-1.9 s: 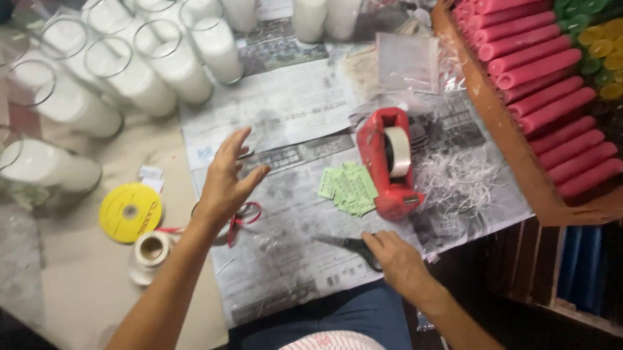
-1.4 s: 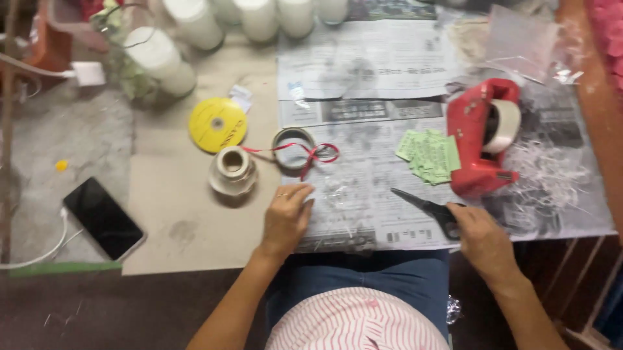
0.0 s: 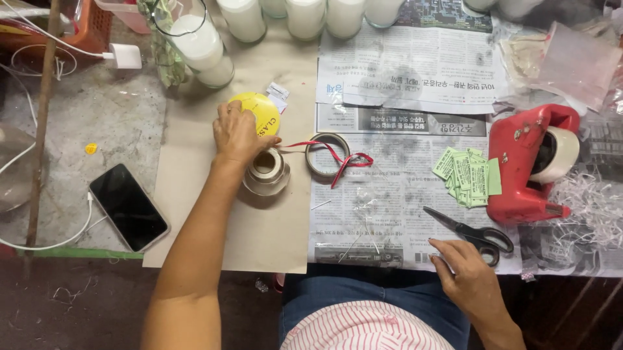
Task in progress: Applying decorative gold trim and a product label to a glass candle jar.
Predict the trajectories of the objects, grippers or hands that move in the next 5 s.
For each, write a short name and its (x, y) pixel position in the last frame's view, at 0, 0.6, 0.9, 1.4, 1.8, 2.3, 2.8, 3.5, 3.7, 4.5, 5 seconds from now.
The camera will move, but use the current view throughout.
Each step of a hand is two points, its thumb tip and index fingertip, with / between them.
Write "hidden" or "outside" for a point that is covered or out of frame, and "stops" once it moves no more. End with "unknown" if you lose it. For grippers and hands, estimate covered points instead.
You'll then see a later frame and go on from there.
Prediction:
yellow spool of red ribbon: (253, 117) (280, 64) stops
white roll of stickers: (265, 167) (265, 167) (265, 167) (263, 159) (234, 149) stops
gold tape roll: (327, 156) (327, 156) (327, 156) (327, 156) (327, 156) (299, 158) (304, 157) (298, 159) stops
glass jar with white candle: (200, 47) (200, 47) (200, 47) (200, 47) (200, 47) (200, 47) (200, 47) (191, 30) (205, 32) (406, 172) (403, 175)
clear plastic scrap: (365, 203) (365, 203) (365, 203) (365, 203) (365, 203) (365, 203) (297, 299) hidden hidden hidden hidden
left hand: (280, 141)/(249, 122) (306, 79)/(274, 62) (293, 120)/(282, 102) (264, 174)/(269, 148) (296, 157)/(288, 126) (279, 150)/(281, 133) (306, 129)/(301, 106) (223, 35)/(159, 36) (239, 44)/(173, 30) (414, 210)/(390, 144) (390, 192)/(408, 157)
right hand: (434, 258)/(432, 241) (444, 264)/(442, 247) (440, 262)/(439, 246) (431, 261)/(428, 244) (433, 261)/(431, 244) (398, 239)/(403, 218) (333, 261)/(325, 236) (412, 281)/(408, 264) (420, 279)/(417, 263) (478, 262)/(475, 237) (488, 250)/(481, 229)

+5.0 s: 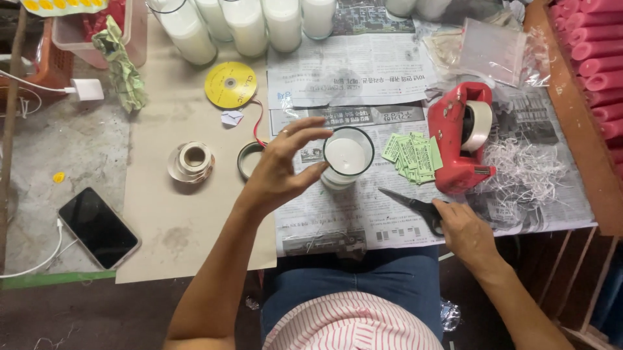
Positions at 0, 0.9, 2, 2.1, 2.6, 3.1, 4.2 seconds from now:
black scissors: (421, 207) (388, 170) (432, 203) (427, 198) (455, 194) stops
green product label: hidden hidden hidden hidden hidden (394, 185) (420, 211)
left hand: (326, 168)/(333, 133) (359, 146)/(353, 145) (251, 310)/(257, 298) (273, 303)/(274, 285) (310, 288)/(312, 270) (367, 215)/(380, 228) (363, 178)/(324, 140)
right hand: (446, 222)/(436, 203) (406, 198)/(407, 164) (447, 232)/(441, 210) (454, 220)/(437, 204) (402, 152)/(399, 157) (412, 189)/(408, 184) (436, 216)/(436, 214)

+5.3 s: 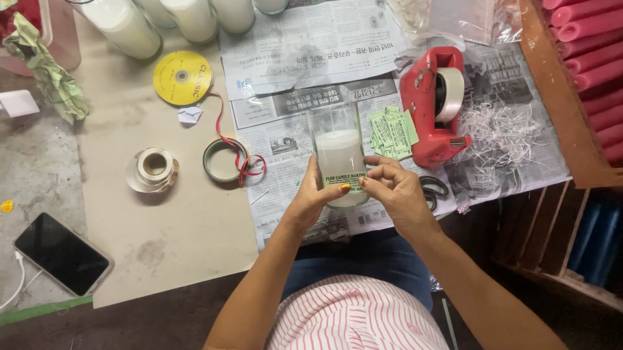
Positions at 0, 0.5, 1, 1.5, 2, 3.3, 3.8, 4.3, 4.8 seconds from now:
glass jar with white candle: (340, 156) (324, 158) (320, 166) (319, 161) (328, 166) (323, 170) (322, 168) (319, 159) (305, 171)
green product label: (345, 183) (331, 184) (326, 191) (325, 186) (335, 193) (336, 198) (341, 187) (359, 169) (358, 170)
left hand: (352, 190)/(336, 152) (338, 188)/(321, 156) (331, 196)/(316, 163) (331, 191)/(317, 157) (341, 199)/(321, 158) (320, 202)/(319, 160) (331, 199)/(322, 153) (360, 193)/(329, 145) (337, 198)/(321, 177)
right hand: (361, 181)/(365, 183) (451, 153)/(445, 155) (459, 136)/(459, 131) (441, 164)/(441, 166) (361, 190)/(365, 191) (456, 140)/(455, 136) (454, 164)/(455, 164) (398, 204)/(384, 206) (357, 189)/(354, 199)

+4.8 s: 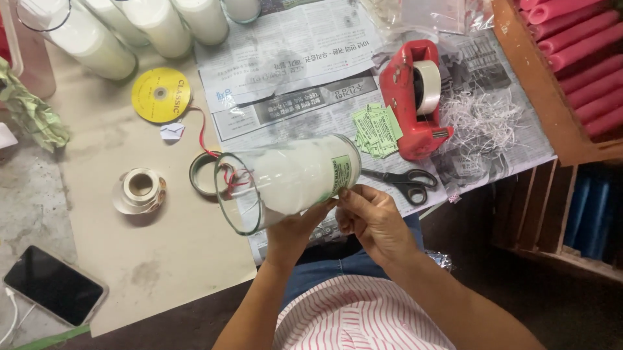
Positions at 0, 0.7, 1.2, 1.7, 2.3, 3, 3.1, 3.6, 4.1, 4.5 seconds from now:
glass jar with white candle: (289, 179) (284, 182) (284, 156) (315, 151) (319, 146) stops
green product label: (342, 173) (335, 172) (323, 167) hidden hidden hidden hidden hidden hidden hidden
left hand: (324, 202)/(306, 184) (333, 208)/(288, 165) (309, 179)/(276, 144) (316, 179)/(305, 126) (150, 215)/(136, 211) (223, 231)/(219, 226) (223, 227)/(223, 225) (223, 208)/(224, 204) stops
right hand: (343, 192)/(341, 202) (330, 191)/(334, 206) (334, 211)/(342, 214) (354, 236)/(358, 236) (314, 248)/(318, 245) (284, 243)/(289, 243) (277, 241)/(281, 241) (232, 201)/(226, 194) (234, 199)/(231, 196) (234, 202)/(231, 200)

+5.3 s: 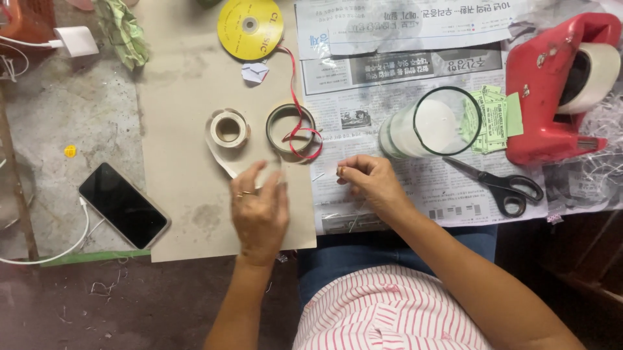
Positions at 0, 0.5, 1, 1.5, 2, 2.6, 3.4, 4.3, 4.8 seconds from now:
gold tape roll: (290, 129) (290, 129) (290, 129) (290, 129) (290, 129) (290, 129) (290, 129) (336, 198) (380, 216)
glass jar with white candle: (433, 124) (433, 124) (433, 124) (432, 110) (442, 149) (443, 161) (437, 136) (432, 129) (434, 124)
small round gold sticker: (340, 171) (377, 182) (404, 192) (516, 187) (463, 141) (461, 151) hidden hidden hidden
left hand: (282, 183)/(280, 174) (349, 189)/(347, 187) (384, 192)/(378, 172) (439, 143)/(434, 82) (438, 105)/(453, 108) (450, 119)/(456, 115) (386, 153)/(384, 115) (313, 199)/(326, 197) (353, 212)/(362, 211)
right hand: (342, 172)/(336, 166) (378, 183)/(371, 175) (413, 196)/(413, 192) (524, 200)/(524, 194) (479, 140)/(469, 145) (463, 150)/(465, 155) (412, 168)/(465, 116) (402, 160)/(457, 112) (423, 205)/(403, 192)

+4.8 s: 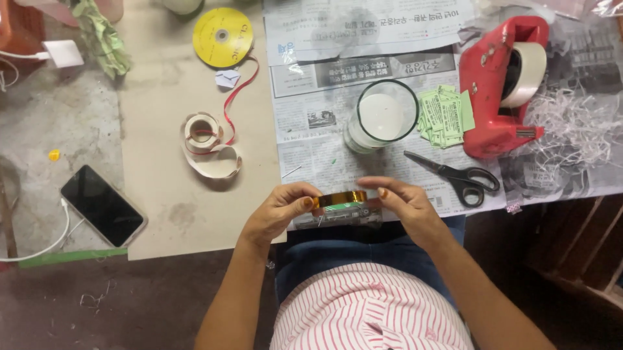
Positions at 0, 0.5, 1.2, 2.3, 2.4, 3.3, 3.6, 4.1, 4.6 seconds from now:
gold tape roll: (339, 202) (347, 206) (349, 206) (363, 190) (363, 190) (357, 200) (353, 199) (354, 198) (362, 200)
left hand: (312, 198)/(322, 198) (323, 199)/(332, 202) (327, 199)/(335, 200) (360, 207)/(364, 204) (361, 207)/(364, 204) (351, 209)/(354, 208) (351, 209)/(354, 207) (358, 210)/(360, 208) (368, 209)/(365, 207)
right hand: (378, 190)/(360, 179) (377, 203)/(363, 201) (374, 205)/(363, 201) (392, 188)/(385, 178) (392, 186)/(386, 180) (391, 197)/(376, 183) (387, 200)/(370, 187) (380, 194)/(373, 189) (387, 197)/(384, 195)

